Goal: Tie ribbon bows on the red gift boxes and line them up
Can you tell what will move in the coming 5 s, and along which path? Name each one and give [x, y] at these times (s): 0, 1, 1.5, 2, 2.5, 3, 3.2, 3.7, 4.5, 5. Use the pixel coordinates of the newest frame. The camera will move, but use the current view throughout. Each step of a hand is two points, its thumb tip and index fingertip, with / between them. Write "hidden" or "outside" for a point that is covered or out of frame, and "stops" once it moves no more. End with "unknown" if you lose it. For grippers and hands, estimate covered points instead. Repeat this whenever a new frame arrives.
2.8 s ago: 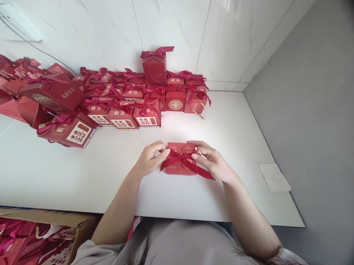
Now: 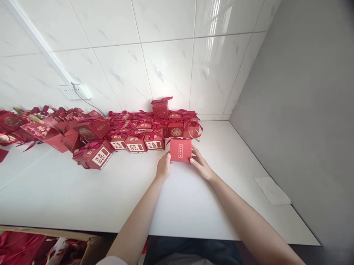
left hand: [168, 153]/[175, 153] [174, 158]/[169, 147] [171, 154]/[170, 147] [165, 151]/[173, 150] [173, 155]/[174, 148] [166, 151]/[181, 153] [167, 151]/[183, 154] [169, 152]/[186, 157] [168, 151]/[186, 158] [173, 155]/[184, 156]
right hand: [191, 159]/[191, 144] [187, 163]/[194, 145] [187, 160]/[188, 148] [187, 163]/[190, 146] [189, 162]/[189, 151] [188, 162]/[188, 152] [187, 164]/[189, 151] [185, 165]/[193, 146] [186, 164]/[194, 146] [188, 162]/[192, 146]

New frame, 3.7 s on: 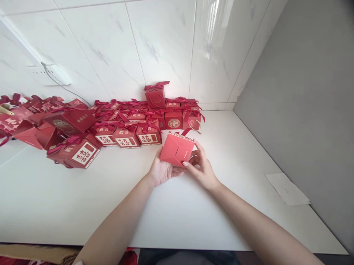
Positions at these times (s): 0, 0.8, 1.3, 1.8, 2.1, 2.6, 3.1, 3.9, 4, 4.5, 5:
red gift box with white double-happiness label: [177, 149] [178, 149] [179, 147] [177, 151] [173, 155] [166, 160] [168, 162] [171, 163] [171, 163] [172, 163] [174, 165]
left hand: [165, 148]/[185, 152] [164, 146]/[185, 153] [170, 150]/[183, 152] [162, 146]/[171, 145] [157, 145]/[167, 144] [158, 145]/[162, 138] [166, 159]/[165, 138] [172, 157]/[168, 146] [172, 158]/[168, 147] [174, 156]/[170, 147] [176, 158]/[171, 149]
right hand: [185, 163]/[194, 140] [185, 161]/[194, 139] [188, 160]/[193, 140] [189, 159]/[185, 147] [182, 166]/[179, 154] [186, 163]/[181, 173] [172, 181]/[172, 188] [191, 163]/[196, 173] [194, 160]/[199, 170] [196, 146]/[185, 143] [194, 149]/[193, 149]

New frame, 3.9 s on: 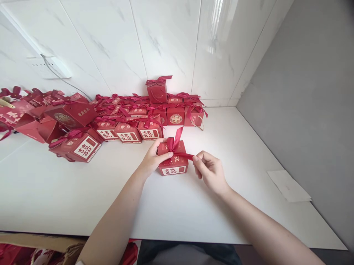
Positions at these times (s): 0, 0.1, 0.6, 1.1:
right hand: [193, 158]/[198, 168] [195, 155]/[200, 165] [198, 141]/[187, 138] [196, 144]/[195, 144]

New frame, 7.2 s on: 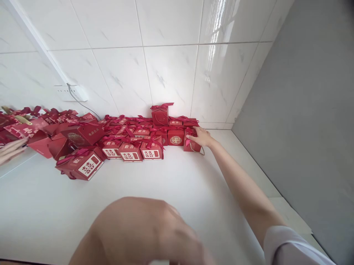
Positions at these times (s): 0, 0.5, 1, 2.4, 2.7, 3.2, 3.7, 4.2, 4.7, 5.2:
red gift box with gold rope handle: [192, 141] [182, 192] [180, 192] [183, 187] [182, 187] [183, 186] [183, 186] [183, 181] [183, 184] [183, 188]
right hand: [186, 136]/[191, 128] [195, 165]/[191, 158] [196, 191]/[195, 194] [196, 184]/[190, 170] [199, 185]/[191, 172] [201, 180]/[199, 177] [202, 183]/[207, 191] [192, 200]/[200, 214] [198, 183]/[199, 197] [203, 175]/[202, 186]

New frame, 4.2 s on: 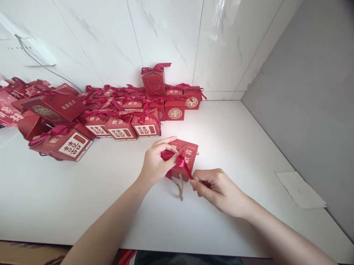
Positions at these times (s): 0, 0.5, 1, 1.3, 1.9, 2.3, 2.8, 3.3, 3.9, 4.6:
red gift box with gold rope handle: [181, 160] [182, 162] [182, 167] [182, 169] [181, 167] [182, 166] [183, 168] [183, 166] [182, 165] [179, 160]
left hand: [179, 153]/[179, 154] [175, 161]/[181, 159] [171, 167]/[185, 164] [173, 170]/[185, 173] [177, 159]/[176, 161] [179, 161]/[177, 165] [177, 167]/[180, 163] [182, 161]/[178, 162] [162, 154]/[170, 146] [171, 158]/[163, 165]
right hand: [193, 181]/[203, 195] [201, 161]/[202, 177] [207, 151]/[205, 164] [207, 152]/[205, 165] [205, 159]/[210, 175] [193, 205]/[204, 217] [190, 204]/[193, 215] [194, 201]/[201, 214] [208, 175]/[209, 187] [184, 188]/[179, 183]

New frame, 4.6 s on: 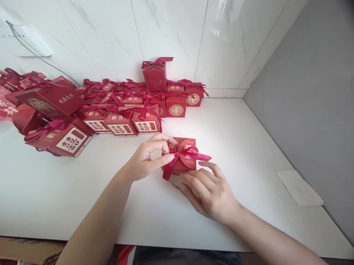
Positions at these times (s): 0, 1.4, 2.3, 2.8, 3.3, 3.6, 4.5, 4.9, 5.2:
red gift box with gold rope handle: [180, 157] [175, 162] [177, 162] [181, 166] [182, 167] stops
left hand: [173, 155]/[164, 162] [177, 156]/[161, 155] [180, 157]/[165, 158] [188, 173]/[177, 162] [186, 176]/[177, 162] [188, 174]/[178, 161] [175, 186]/[168, 200] [164, 176]/[161, 192] [165, 177]/[161, 192]
right hand: [185, 185]/[181, 180] [203, 174]/[190, 165] [184, 193]/[178, 194] [198, 175]/[197, 163] [194, 162]/[201, 169] [191, 151]/[197, 162] [196, 170]/[198, 177] [197, 151]/[203, 165] [196, 150]/[201, 164]

